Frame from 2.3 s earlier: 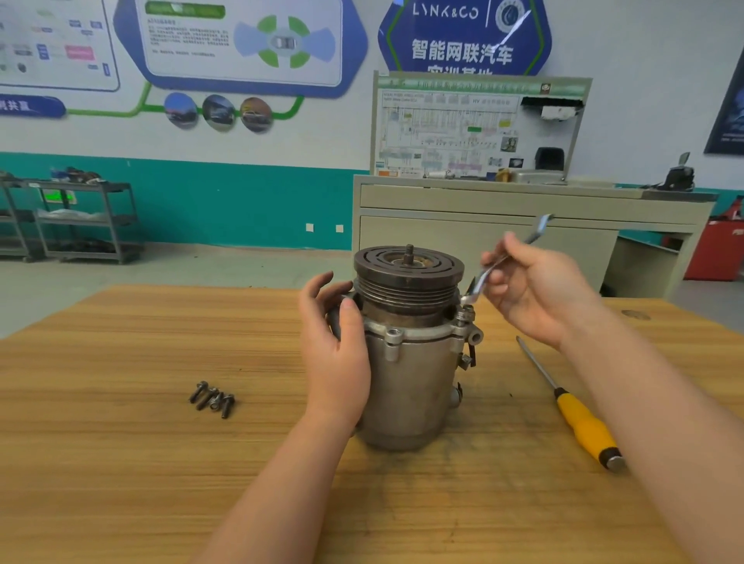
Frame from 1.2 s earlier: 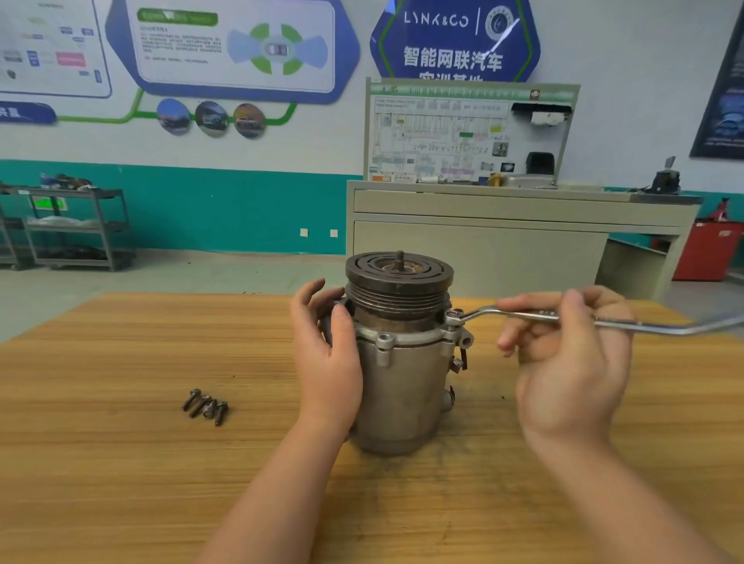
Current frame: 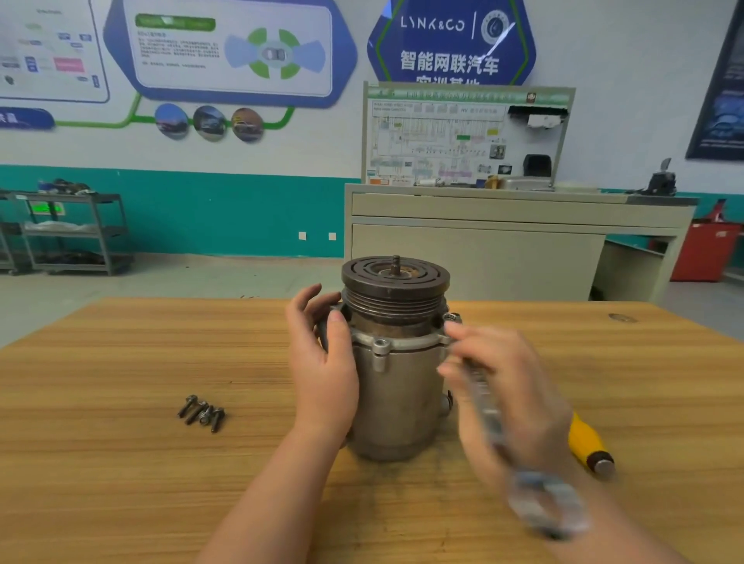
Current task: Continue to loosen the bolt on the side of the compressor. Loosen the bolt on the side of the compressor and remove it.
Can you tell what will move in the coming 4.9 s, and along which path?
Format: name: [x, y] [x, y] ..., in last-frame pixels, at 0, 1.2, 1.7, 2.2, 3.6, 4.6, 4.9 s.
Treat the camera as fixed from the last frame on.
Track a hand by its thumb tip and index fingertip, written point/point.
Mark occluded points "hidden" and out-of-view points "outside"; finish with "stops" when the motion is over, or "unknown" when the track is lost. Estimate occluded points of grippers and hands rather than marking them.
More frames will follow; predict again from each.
silver offset ring wrench: [488, 413] [497, 363] [512, 290] [520, 292] [515, 302] [541, 301] [575, 307]
short dark flange bolt: hidden hidden hidden hidden hidden [447, 266] [230, 330]
left hand: [335, 311]/[327, 285] [335, 311]/[326, 284] [452, 341]/[452, 306] [462, 325]/[459, 303] [453, 329]/[461, 317] [444, 254]/[458, 248] [224, 313]/[223, 305]
right hand: [455, 355]/[457, 336] [466, 324]/[447, 321] [506, 266]/[497, 269] [516, 266]/[505, 273] [521, 286]/[515, 289] [535, 280]/[522, 284] [559, 282]/[554, 283]

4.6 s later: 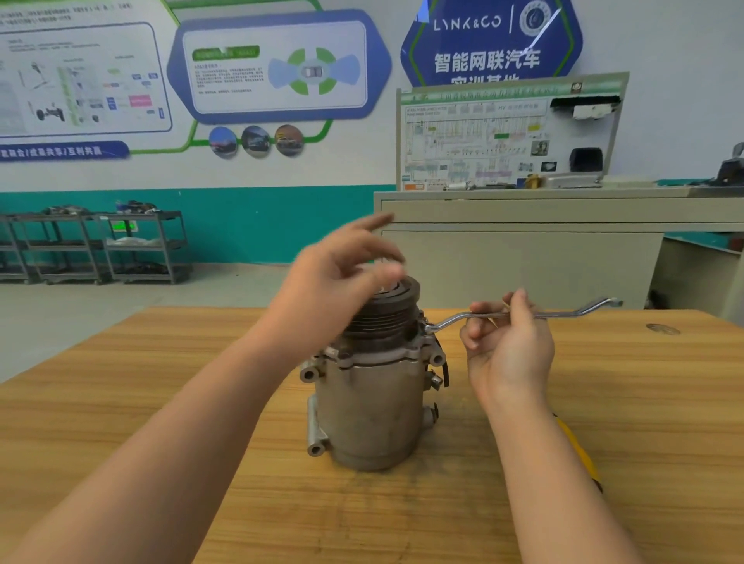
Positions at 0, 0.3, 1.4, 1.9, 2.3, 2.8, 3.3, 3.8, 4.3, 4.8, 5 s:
silver offset ring wrench: [523, 314] [545, 323] [572, 339] [544, 316] [493, 304] [504, 308] [513, 334] [535, 295] [487, 362] [519, 311] [514, 316]
short dark flange bolt: [385, 285] [218, 341] [224, 414] stops
short dark flange bolt: [429, 331] [429, 331] [429, 331] [429, 331] [429, 331] [373, 343] [381, 344] [398, 340] stops
left hand: [400, 270]/[409, 265] [219, 325]/[221, 317] [437, 350]/[299, 329] [365, 349]/[344, 295] [383, 360]/[322, 303] [386, 354]/[315, 300] [390, 355]/[314, 301] [384, 356]/[313, 300] stops
right hand: [518, 293]/[502, 297] [530, 296]/[521, 298] [553, 309]/[553, 300] [558, 291]/[527, 298] [511, 283]/[494, 288] [499, 288]/[484, 291] [525, 305]/[501, 309] [537, 273]/[526, 278] [459, 323]/[432, 331] [525, 291]/[503, 295] [505, 291]/[492, 293]

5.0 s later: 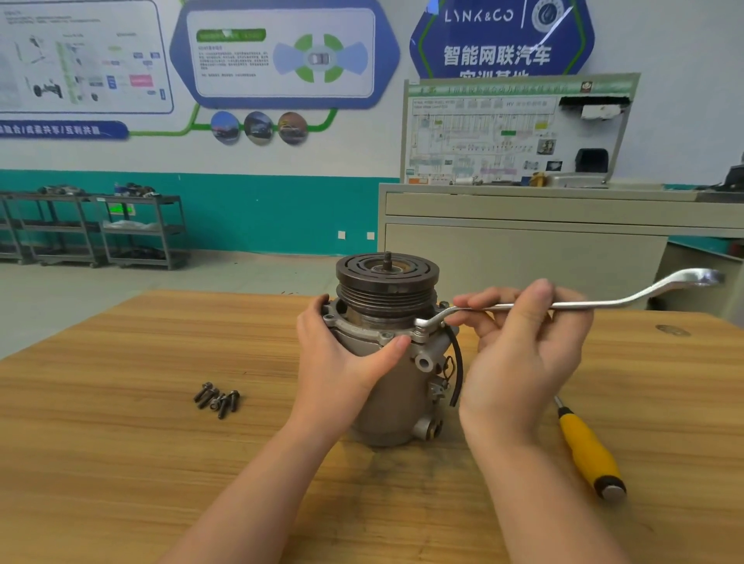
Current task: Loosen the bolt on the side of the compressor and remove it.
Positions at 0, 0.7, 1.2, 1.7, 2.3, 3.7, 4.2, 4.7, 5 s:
silver offset ring wrench: [556, 306] [495, 299] [541, 293] [384, 312] [489, 298] [514, 309] [531, 261] [503, 264] [399, 310]
short dark flange bolt: [421, 329] [421, 329] [419, 332] [420, 330] [421, 328] [421, 329] [413, 333] [404, 333] [412, 330]
right hand: [546, 279]/[533, 281] [510, 293]/[502, 291] [497, 275]/[480, 290] [390, 301]/[388, 308] [492, 278]/[481, 283] [505, 288]/[511, 296] [518, 251]/[490, 245] [473, 262]/[441, 255] [385, 311]/[379, 303]

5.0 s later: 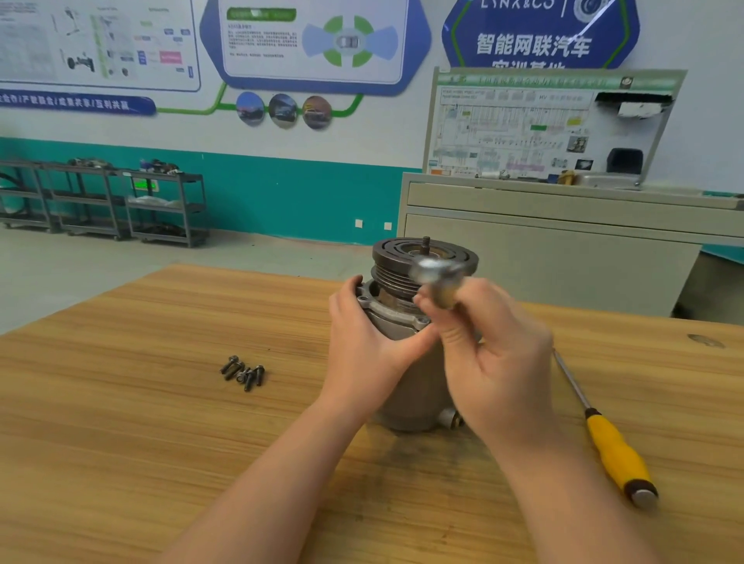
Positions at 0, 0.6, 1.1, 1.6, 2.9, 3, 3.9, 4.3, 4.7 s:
silver offset ring wrench: [448, 293] [552, 297] [603, 285] [469, 327] [576, 296] [552, 290] [605, 333] [599, 279] [594, 270]
left hand: [441, 327]/[369, 273] [443, 331]/[362, 268] [450, 330]/[356, 272] stops
right hand: [434, 292]/[425, 285] [572, 281]/[550, 282] [592, 254]/[566, 268] [455, 292]/[435, 306] [584, 269]/[564, 279] [565, 270]/[550, 275] [581, 286]/[563, 295] [592, 267]/[576, 249] [551, 258]/[540, 252]

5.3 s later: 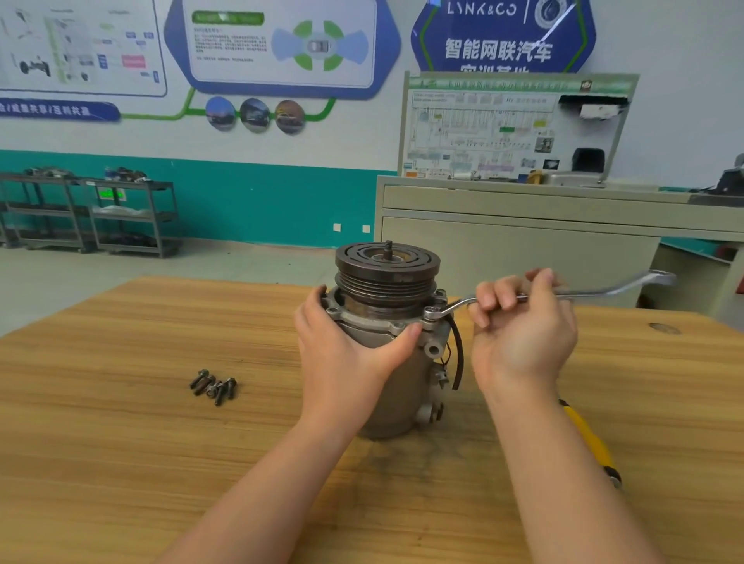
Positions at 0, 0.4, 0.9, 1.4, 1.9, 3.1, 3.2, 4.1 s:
silver offset ring wrench: [546, 295] [557, 283] [531, 308] [493, 340] [531, 287] [556, 335] [570, 317] [539, 326]
right hand: [540, 272]/[525, 278] [545, 263]/[529, 264] [486, 278]/[465, 280] [468, 299]/[458, 293] [521, 271]/[518, 265] [532, 291]/[528, 291] [548, 283]/[541, 284] [505, 285]/[506, 280]

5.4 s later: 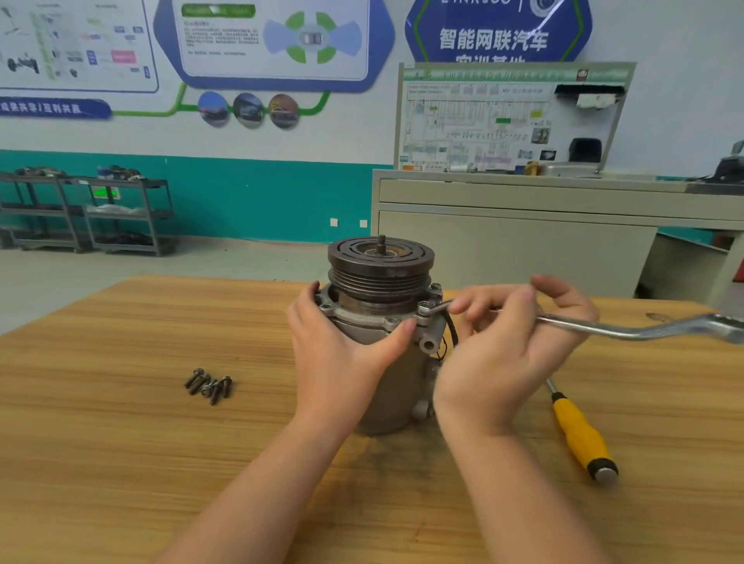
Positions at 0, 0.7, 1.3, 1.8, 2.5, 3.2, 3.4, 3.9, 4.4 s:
silver offset ring wrench: [558, 322] [546, 281] [562, 311] [582, 268] [415, 308] [533, 292] [561, 276] [470, 346] [496, 284]
left hand: [413, 327]/[317, 275] [415, 327]/[318, 272] [414, 328]/[318, 275] [415, 327]/[318, 274] [413, 325]/[336, 287] [413, 327]/[319, 273] stops
right hand: [522, 287]/[534, 277] [519, 262]/[523, 258] [539, 278]/[539, 275] [569, 244]/[561, 243] [402, 285]/[404, 275] [539, 277]/[524, 271] [553, 247]/[526, 252] [449, 296]/[435, 295] [491, 262]/[492, 267]

